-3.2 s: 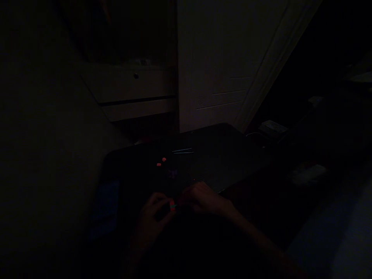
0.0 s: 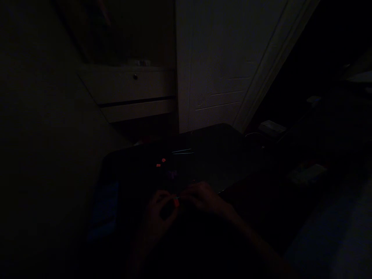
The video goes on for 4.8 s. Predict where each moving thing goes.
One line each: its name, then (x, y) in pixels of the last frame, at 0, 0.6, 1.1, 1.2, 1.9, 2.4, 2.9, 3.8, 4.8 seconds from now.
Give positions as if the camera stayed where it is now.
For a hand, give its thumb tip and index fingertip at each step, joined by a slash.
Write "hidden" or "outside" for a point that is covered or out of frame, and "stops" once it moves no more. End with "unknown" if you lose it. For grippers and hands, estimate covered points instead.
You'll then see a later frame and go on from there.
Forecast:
right hand: (183, 197)/(178, 200) (184, 201)/(183, 205) (184, 200)/(180, 205) (185, 199)/(180, 202) (184, 198)/(179, 200) (183, 199)/(179, 199) (185, 204)/(183, 208) (184, 201)/(181, 204) (179, 197)/(183, 200)

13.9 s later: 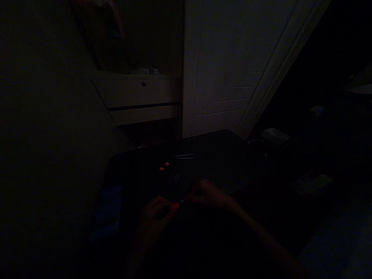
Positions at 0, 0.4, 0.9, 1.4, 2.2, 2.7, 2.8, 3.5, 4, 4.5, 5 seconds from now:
left hand: (175, 208)/(175, 207) (175, 208)/(175, 208) (175, 207)/(175, 207) (175, 207)/(175, 207) (174, 208)/(174, 204) (174, 208)/(173, 202) (174, 208)/(173, 201) (175, 206)/(175, 196) (175, 207)/(172, 192) (175, 207)/(172, 194) (175, 206)/(173, 196)
right hand: (186, 200)/(187, 203) (179, 203)/(181, 205) (187, 199)/(189, 203) (182, 203)/(185, 207) (184, 197)/(187, 202) (185, 197)/(188, 206) (187, 196)/(188, 206) (186, 200)/(185, 208) (180, 202)/(179, 205) stops

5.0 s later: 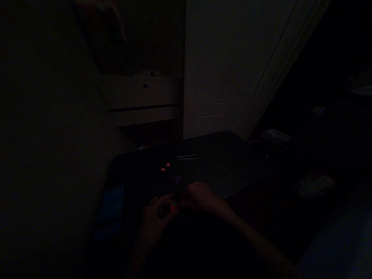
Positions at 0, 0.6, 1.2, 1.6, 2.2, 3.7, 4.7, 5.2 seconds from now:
left hand: (176, 207)/(173, 196) (175, 207)/(173, 197) (175, 206)/(173, 197) (174, 207)/(173, 197) (176, 208)/(177, 205) (175, 208)/(175, 194) (174, 209)/(174, 193) (175, 207)/(174, 199)
right hand: (181, 202)/(181, 205) (179, 203)/(178, 205) (179, 205)/(179, 207) (188, 202)/(189, 206) (184, 205)/(185, 207) (186, 203)/(187, 207) (186, 197)/(184, 202) (183, 199)/(182, 207)

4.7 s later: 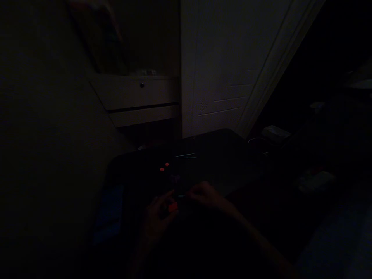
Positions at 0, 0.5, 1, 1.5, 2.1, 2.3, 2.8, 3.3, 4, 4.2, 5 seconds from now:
small dark brush with pale tip: (184, 196) (180, 201) (178, 205) (176, 205) (176, 207) (175, 207) hidden hidden hidden (177, 206) (177, 206)
left hand: (176, 209)/(175, 192) (176, 206)/(175, 198) (175, 207)/(174, 201) (173, 204)/(171, 201) (172, 206)/(171, 208) (171, 206)/(172, 208) (170, 207)/(171, 209) (171, 207)/(171, 211) (172, 206)/(171, 211) (173, 205)/(171, 211) (172, 205)/(171, 203)
right hand: (187, 196)/(185, 201) (184, 199)/(184, 206) (181, 204)/(182, 212) (179, 205)/(177, 214) (177, 208)/(176, 220) (176, 208)/(175, 222) (176, 209)/(174, 221) (177, 209)/(174, 219) (178, 207)/(175, 219) (180, 207)/(177, 217) (180, 206)/(175, 216)

